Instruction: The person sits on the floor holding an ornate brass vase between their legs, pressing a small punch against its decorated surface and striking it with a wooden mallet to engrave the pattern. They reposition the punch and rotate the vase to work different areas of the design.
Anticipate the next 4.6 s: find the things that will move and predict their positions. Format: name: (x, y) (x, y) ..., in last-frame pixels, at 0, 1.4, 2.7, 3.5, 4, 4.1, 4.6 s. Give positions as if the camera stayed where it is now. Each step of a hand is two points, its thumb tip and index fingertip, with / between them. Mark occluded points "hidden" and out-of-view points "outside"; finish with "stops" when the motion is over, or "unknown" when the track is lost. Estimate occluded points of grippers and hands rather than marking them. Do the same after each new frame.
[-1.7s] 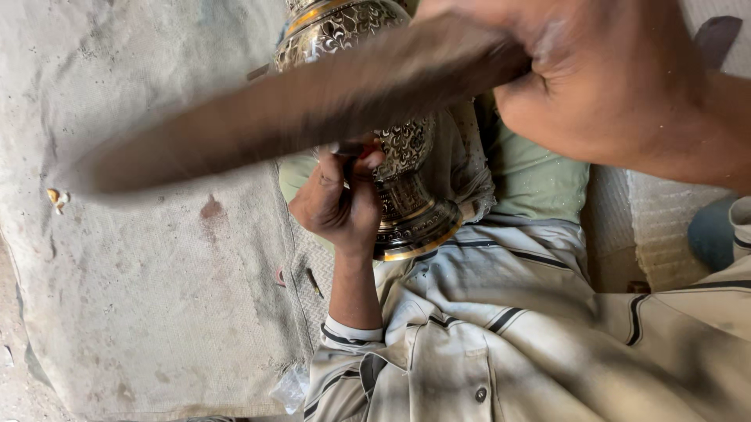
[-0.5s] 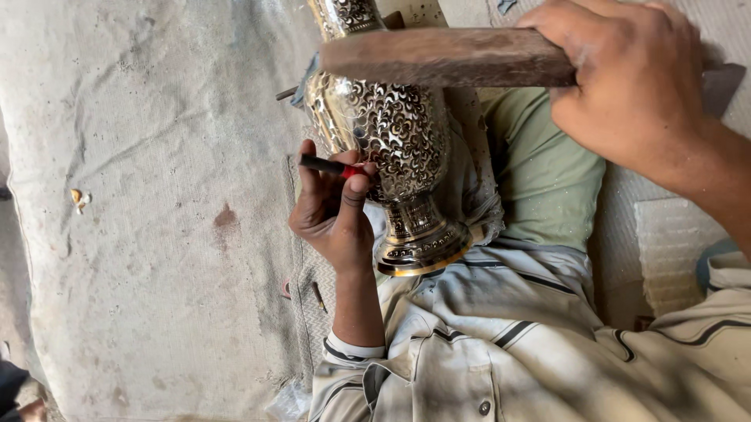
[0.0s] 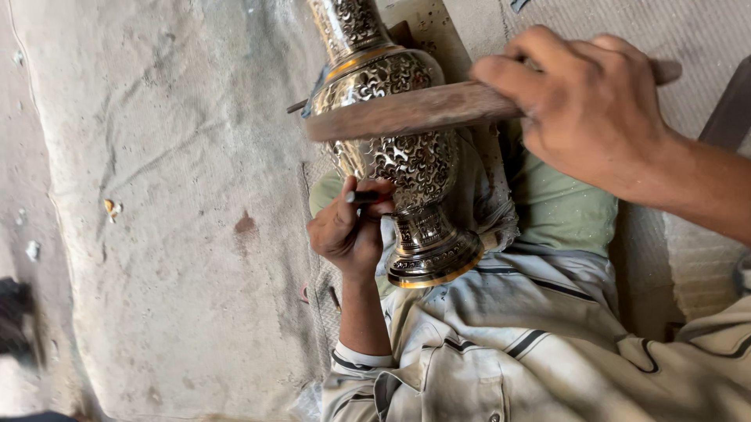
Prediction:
flat wooden mallet stick: (475, 101) (443, 140) (456, 147) (462, 137) (466, 134) (453, 135) (389, 87)
left hand: (376, 194)/(350, 177) (357, 198)/(350, 186) (355, 199)/(361, 194) (358, 199)/(365, 207) (364, 197)/(369, 196) (366, 195)/(366, 188) (371, 191)/(363, 181)
right hand: (523, 104)/(485, 69) (481, 103)/(441, 91) (504, 103)/(464, 100) (526, 97)/(483, 89) (512, 98)/(479, 91) (516, 111)/(481, 95) (521, 110)/(481, 75)

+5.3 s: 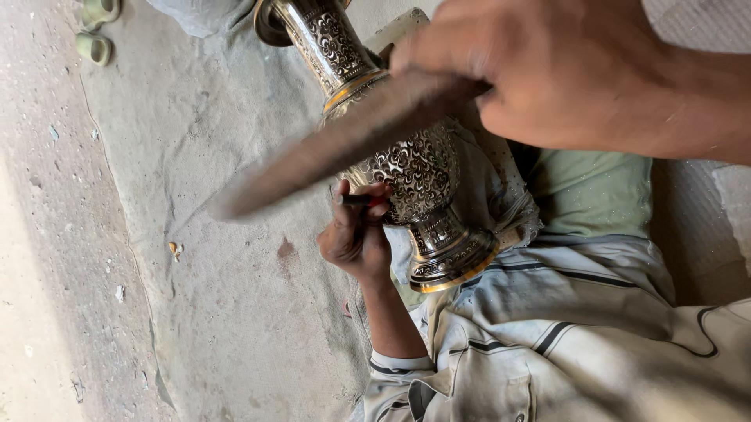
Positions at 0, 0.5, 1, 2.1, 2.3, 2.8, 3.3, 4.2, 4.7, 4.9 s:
flat wooden mallet stick: (399, 108) (432, 100) (352, 87) (398, 109) (389, 115) (397, 114) (372, 112) (435, 104) (429, 87) (426, 89)
small metal punch with red band: (361, 200) (359, 193) (354, 193) (350, 193) (350, 194) (350, 194) (353, 193) (347, 184) (290, 104) (282, 98)
left hand: (375, 198)/(345, 179) (372, 193)/(357, 177) (373, 193)/(344, 180) (368, 193)/(340, 177) (367, 194)/(337, 179) (370, 194)/(346, 178) (375, 193)/(369, 188) (348, 181)/(330, 165) (262, 86)/(253, 64) (260, 85)/(249, 61)
right hand: (461, 85)/(427, 72) (497, 73)/(461, 61) (451, 63)/(410, 65) (432, 61)/(404, 63) (442, 72)/(424, 72) (438, 74)/(433, 77) (431, 72)/(407, 75) (497, 99)/(472, 87) (431, 170)/(455, 121) (434, 168)/(456, 121)

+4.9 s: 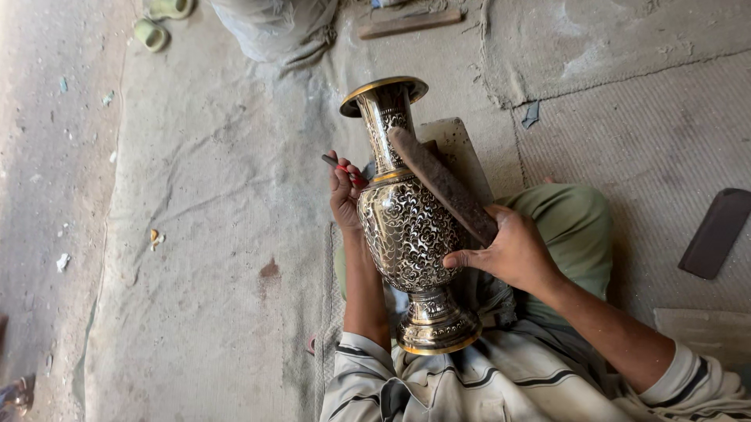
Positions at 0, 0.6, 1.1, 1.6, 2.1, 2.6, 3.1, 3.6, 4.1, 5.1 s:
flat wooden mallet stick: (455, 199) (523, 159) (490, 154) (477, 142) (474, 114) (493, 146) (459, 137) (475, 153) (468, 144) (419, 126)
small metal punch with red band: (340, 166) (368, 202) (417, 200) (414, 202) (415, 201) (419, 203) (419, 198) (421, 204) (412, 205) (402, 196)
left hand: (329, 155)/(324, 132) (379, 209)/(352, 181) (416, 222)/(409, 184) (416, 215)/(407, 187) (417, 217)/(408, 187) (416, 221)/(411, 187) (415, 225)/(413, 185) (414, 224)/(413, 185) (412, 215)/(401, 183) (408, 213)/(393, 184)
right hand: (447, 263)/(471, 228) (487, 223)/(498, 197) (523, 164)/(499, 136) (526, 131)/(494, 119) (532, 132)/(494, 115) (526, 140)/(497, 121) (510, 143)/(484, 124) (507, 145)/(483, 125) (516, 130)/(480, 118) (478, 127)/(444, 117)

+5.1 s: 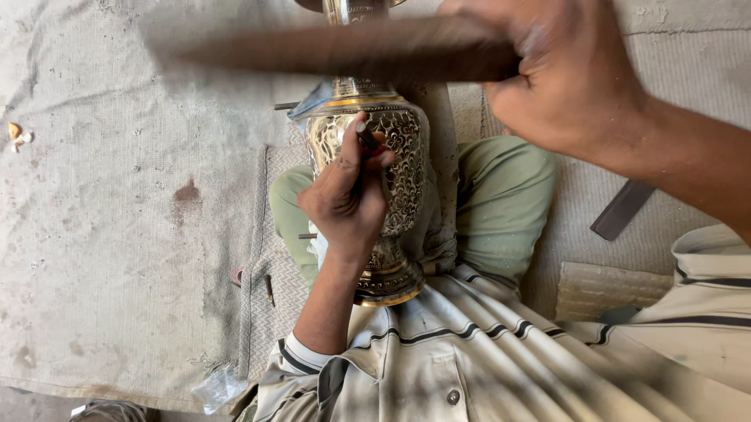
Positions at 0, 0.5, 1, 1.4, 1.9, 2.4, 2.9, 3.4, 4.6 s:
flat wooden mallet stick: (411, 49) (424, 52) (438, 87) (412, 60) (432, 92) outside outside (475, 87) (424, 9)
small metal punch with red band: (367, 136) (368, 136) (365, 143) (364, 142) (357, 148) (357, 132) (355, 137) (318, 129) (357, 115)
left hand: (370, 157)/(360, 121) (370, 157)/(360, 115) (365, 163)/(360, 119) (362, 162)/(359, 121) (358, 161)/(361, 129) (358, 153)/(353, 110) (358, 156)/(352, 115) (334, 146)/(299, 102) (359, 148)/(347, 98)
right hand: (483, 67)/(447, 44) (488, 72)/(452, 47) (468, 72)/(451, 53) (471, 79)/(447, 67) (459, 82)/(446, 81) (457, 54)/(453, 9) (477, 66)/(450, 48) (476, 147)/(493, 113) (450, 13)/(450, 2)

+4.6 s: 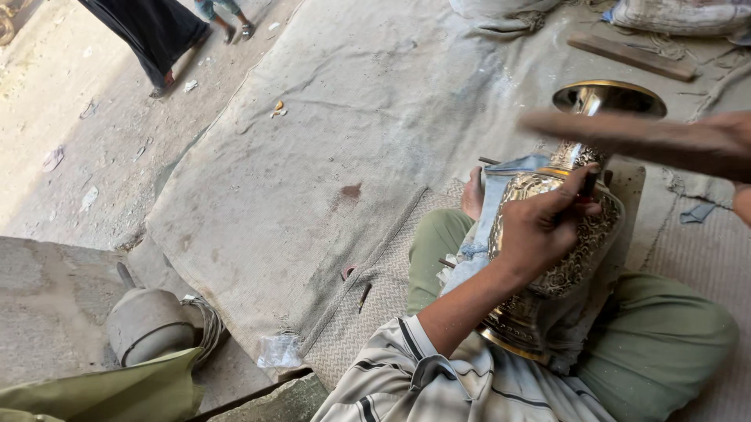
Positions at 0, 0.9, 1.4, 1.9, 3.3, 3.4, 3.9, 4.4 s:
flat wooden mallet stick: (669, 141) (705, 176) (689, 150) (685, 181) (711, 164) (705, 103) (705, 171) (721, 171)
small metal punch with red band: (587, 188) (573, 196) (566, 196) (571, 197) (571, 183) stops
left hand: (567, 214)/(590, 171) (577, 215)/(583, 179) (569, 212)/(573, 176) (573, 212)/(579, 181) (565, 200)/(578, 163) (568, 201)/(580, 162) (562, 201)/(580, 166) (561, 200)/(585, 169)
right hand: (695, 152)/(699, 144) (749, 199)/(728, 166) (745, 192)/(730, 169) (745, 181)/(730, 181) outside/(744, 144) outside/(749, 142) (750, 172)/(729, 146) (747, 187)/(749, 152)

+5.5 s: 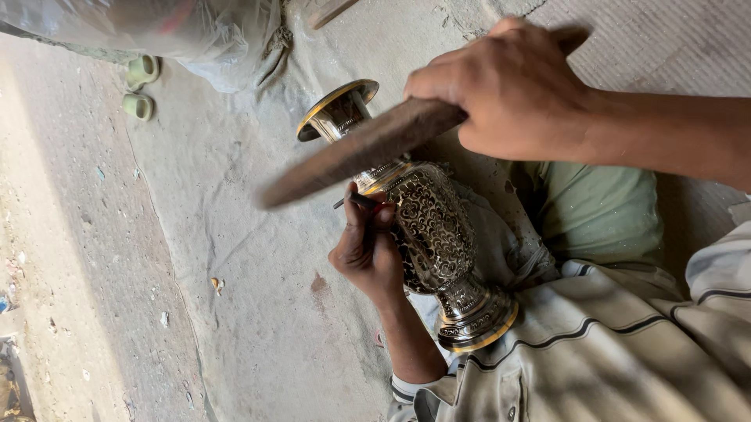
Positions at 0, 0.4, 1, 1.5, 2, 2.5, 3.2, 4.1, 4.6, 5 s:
flat wooden mallet stick: (411, 123) (406, 38) (449, 86) (391, 80) (401, 92) (391, 36) (429, 80) (423, 44) (437, 73) (464, 118)
small metal punch with red band: (367, 202) (366, 193) (368, 190) (369, 182) (372, 184) (374, 182) (378, 182) (378, 170) (377, 174) (344, 227)
left hand: (377, 215)/(354, 190) (380, 201)/(349, 176) (382, 200)/(352, 171) (385, 193)/(354, 167) (388, 194)/(357, 170) (392, 194)/(358, 165) (390, 194)/(369, 167) (392, 185)/(366, 156) (393, 187)/(367, 160) (366, 228)/(332, 207)
right hand: (459, 103)/(441, 107) (435, 97)/(402, 79) (482, 78)/(452, 72) (426, 79)/(393, 70) (451, 76)/(408, 74) (437, 93)/(408, 82) (466, 83)/(431, 69) (455, 78)/(427, 54) (467, 86)/(450, 74) (499, 143)/(489, 107)

